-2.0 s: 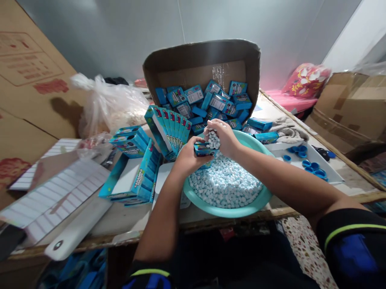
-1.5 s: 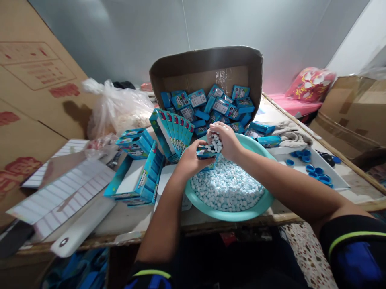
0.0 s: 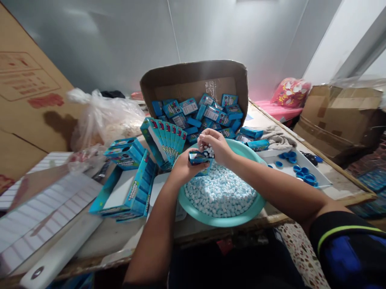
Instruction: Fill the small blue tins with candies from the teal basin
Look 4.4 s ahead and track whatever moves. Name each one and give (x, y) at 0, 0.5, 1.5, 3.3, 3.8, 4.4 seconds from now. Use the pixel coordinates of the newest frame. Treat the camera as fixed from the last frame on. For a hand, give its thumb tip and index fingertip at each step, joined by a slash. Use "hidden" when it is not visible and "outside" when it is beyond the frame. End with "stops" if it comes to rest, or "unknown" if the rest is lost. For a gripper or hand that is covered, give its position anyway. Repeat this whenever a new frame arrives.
small blue tin: (200, 161) (200, 159) hidden (186, 149) (185, 149) (204, 161)
handful of white and blue candies: hidden hidden hidden (196, 174) (203, 156) (210, 141)
left hand: (211, 165)/(203, 154) (210, 163)/(200, 152) (202, 162)/(200, 150) (199, 149)/(184, 141) (194, 149)/(180, 140) (211, 165)/(206, 156)
right hand: (200, 135)/(203, 140) (203, 132)/(200, 140) (186, 161)/(175, 149) (198, 190)/(195, 178) (197, 169)/(197, 163) (205, 130)/(209, 132)

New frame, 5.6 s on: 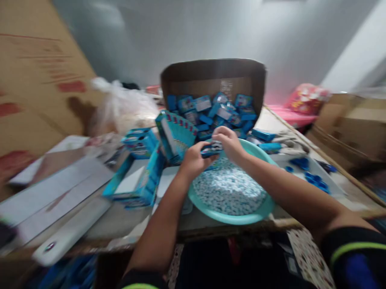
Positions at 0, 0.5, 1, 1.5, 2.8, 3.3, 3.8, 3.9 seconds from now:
small blue tin: (209, 152) (207, 150) (206, 155) (205, 151) (207, 159) (208, 158) (186, 160) (158, 170)
left hand: (218, 158)/(212, 146) (214, 152)/(208, 142) (216, 158)/(210, 149) (213, 154)/(206, 145) (218, 166)/(210, 153) (219, 166)/(210, 152) (198, 159)/(184, 146) (178, 162)/(161, 152)
right hand: (214, 137)/(215, 138) (207, 136)/(209, 144) (207, 147)/(210, 151) (209, 141)/(214, 146) unknown

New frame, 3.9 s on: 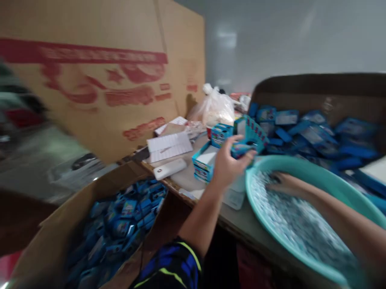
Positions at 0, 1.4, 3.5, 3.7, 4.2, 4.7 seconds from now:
small blue tin: (242, 150) (247, 161) (287, 173) (288, 176) (286, 172) (286, 164)
left hand: (258, 152)/(246, 139) (242, 153)/(237, 144) (294, 183)/(289, 168) (297, 187)/(293, 174) (297, 186)/(291, 176) (298, 175)/(291, 160)
right hand: (265, 188)/(266, 181) (282, 171)/(275, 170) unknown

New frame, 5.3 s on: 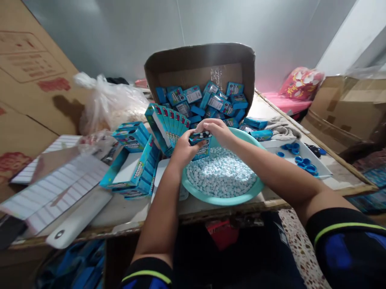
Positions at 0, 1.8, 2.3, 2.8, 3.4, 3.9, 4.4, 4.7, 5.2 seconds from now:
small blue tin: (200, 143) (203, 148) (200, 144) (172, 143) (171, 164) (168, 161) (168, 161) (171, 162) (178, 146)
left hand: (208, 141)/(201, 131) (208, 153)/(202, 146) (207, 148)/(197, 139) (177, 136)/(167, 128) (175, 144)/(169, 137) (118, 135)/(122, 129) unknown

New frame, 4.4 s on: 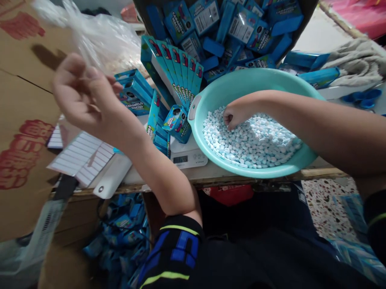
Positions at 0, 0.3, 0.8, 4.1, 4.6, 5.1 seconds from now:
small blue tin: (177, 123) (180, 124) (186, 101) hidden hidden hidden

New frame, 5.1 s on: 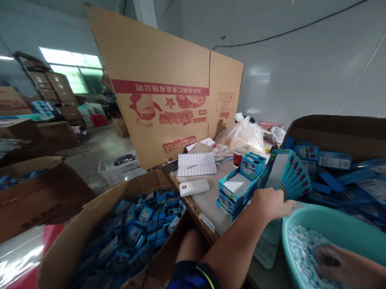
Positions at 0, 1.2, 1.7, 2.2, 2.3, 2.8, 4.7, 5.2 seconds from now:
small blue tin: hidden (291, 187) (294, 191) (297, 193) (295, 194) hidden hidden hidden
left hand: (297, 203)/(281, 200) (299, 188)/(297, 183) (303, 193)/(300, 186) (306, 197)/(302, 189) (306, 198)/(301, 190) (304, 214)/(293, 202) (308, 222)/(288, 204) (308, 215)/(290, 200)

